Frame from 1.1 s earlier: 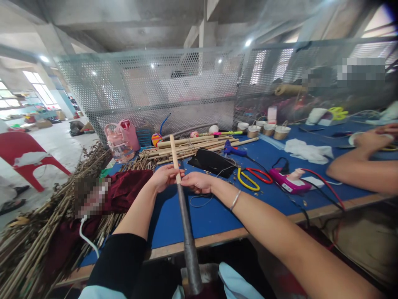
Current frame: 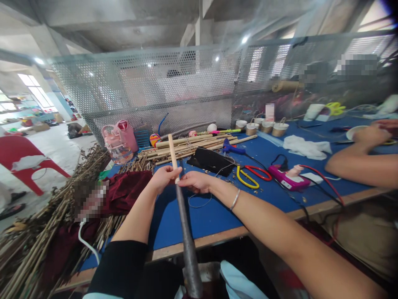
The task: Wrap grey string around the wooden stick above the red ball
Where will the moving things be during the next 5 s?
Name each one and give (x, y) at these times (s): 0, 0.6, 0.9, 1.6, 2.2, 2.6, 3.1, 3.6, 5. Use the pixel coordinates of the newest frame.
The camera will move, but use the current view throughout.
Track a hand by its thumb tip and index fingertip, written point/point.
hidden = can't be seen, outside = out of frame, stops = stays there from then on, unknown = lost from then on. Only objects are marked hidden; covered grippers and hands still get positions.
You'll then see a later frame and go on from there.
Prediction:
left hand: (182, 170)/(178, 173) (183, 170)/(179, 171) (181, 170)/(180, 167) (182, 171)/(179, 170) (182, 169)/(179, 172) (180, 169)/(179, 170) (179, 168)/(180, 166) (178, 167)/(178, 169) (179, 169)/(177, 162)
right hand: (176, 183)/(185, 185) (175, 186)/(183, 189) (178, 186)/(180, 191) (177, 186)/(181, 189) (176, 182)/(185, 185) (175, 183)/(184, 186) (178, 182)/(182, 187) stops

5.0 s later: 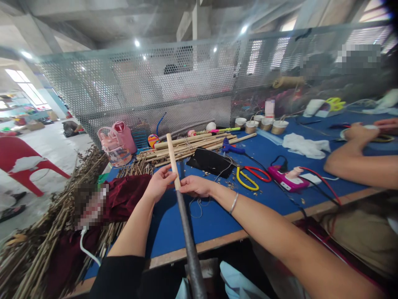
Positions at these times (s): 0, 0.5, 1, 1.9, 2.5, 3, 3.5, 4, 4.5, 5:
left hand: (179, 175)/(177, 167) (179, 173)/(179, 169) (182, 173)/(179, 173) (179, 174)/(180, 173) (179, 174)/(179, 173) (178, 175)/(178, 171) (176, 181)/(173, 178) (187, 203)/(170, 184) (186, 204)/(172, 184) (191, 204)/(170, 183)
right hand: (178, 191)/(180, 192) (178, 190)/(176, 196) (181, 192)/(181, 192) (178, 191)/(182, 194) (178, 193)/(176, 197) (179, 194)/(174, 198) (181, 195)/(180, 197) stops

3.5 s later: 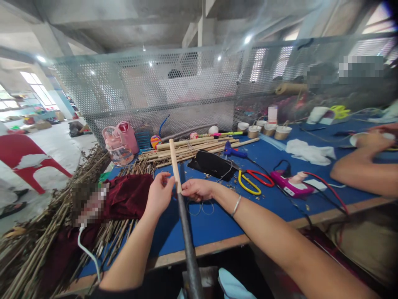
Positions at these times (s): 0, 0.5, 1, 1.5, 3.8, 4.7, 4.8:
wooden stick partly wrapped in grey: (182, 206) (183, 206) (183, 206) (182, 205) (161, 222) (166, 221) (166, 218)
thin grey string: (201, 208) (200, 209) (200, 209) (200, 209) (222, 213) (220, 211) (220, 211)
left hand: (177, 180)/(174, 177) (188, 203)/(171, 183) (186, 204)/(173, 183) (191, 203)/(171, 182) (166, 211)/(168, 216) (173, 215)/(173, 222) (174, 213)/(173, 219)
right hand: (182, 194)/(181, 197) (183, 194)/(180, 197) (182, 194)/(178, 198) (181, 193)/(179, 196) (275, 216)/(259, 186) unknown

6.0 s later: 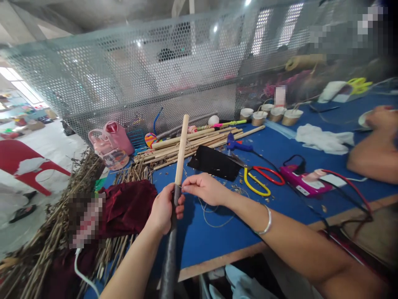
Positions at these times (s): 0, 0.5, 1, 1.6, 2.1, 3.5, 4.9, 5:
wooden stick partly wrapped in grey: (177, 195) (181, 200) (182, 202) (187, 202) (191, 208) (189, 220) (191, 225) (190, 227)
left hand: (177, 184)/(182, 192) (186, 194)/(184, 198) (181, 196)/(183, 197) (193, 205)/(187, 203) (196, 212)/(191, 208) (198, 225)/(192, 223) (196, 225)/(196, 221) (196, 224)/(192, 219)
right hand: (183, 188)/(182, 193) (185, 190)/(185, 191) (185, 195)/(175, 194) (188, 194)/(182, 196) (190, 199)/(185, 199) (190, 217)/(183, 211) (189, 222)/(184, 215) (188, 222)/(183, 215)

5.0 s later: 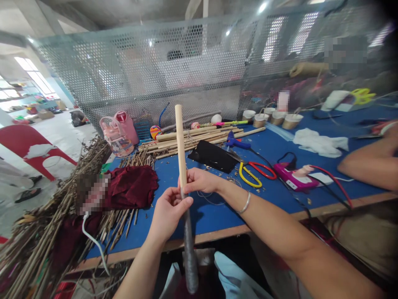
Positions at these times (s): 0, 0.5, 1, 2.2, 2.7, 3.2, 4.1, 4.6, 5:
thin grey string: (210, 199) (209, 196) (209, 196) (211, 196) (212, 196) (201, 197) (203, 196) stops
left hand: (191, 197)/(187, 195) (193, 199)/(185, 195) (189, 198)/(186, 197) (179, 190)/(186, 198) (187, 197)/(188, 198) (182, 200)/(182, 199) (186, 200)/(184, 198) (188, 200)/(184, 199) (185, 194)/(186, 194)

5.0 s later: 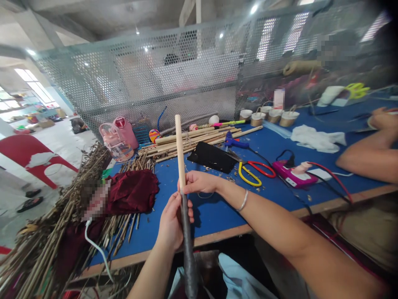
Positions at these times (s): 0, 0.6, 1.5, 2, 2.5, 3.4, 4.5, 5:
wooden stick partly wrapped in grey: (184, 201) (175, 197) (176, 198) (178, 197) (174, 198) (175, 204) stops
thin grey string: (205, 197) (186, 167) (187, 174) (185, 173) (181, 169) (182, 175) (185, 172) (186, 172)
left hand: (184, 196)/(186, 196) (172, 194)/(181, 196) (182, 196)/(173, 192) (183, 196)/(175, 191) (178, 199)/(177, 192) (174, 199)/(180, 202) (177, 199)/(170, 195) (179, 200)/(174, 198)
right hand: (184, 193)/(180, 193) (177, 188)/(178, 191) (186, 187)/(179, 189) (186, 187)/(179, 190) (178, 187)/(178, 189) (175, 195)/(171, 195) (176, 194)/(170, 191) (178, 193)/(169, 188)

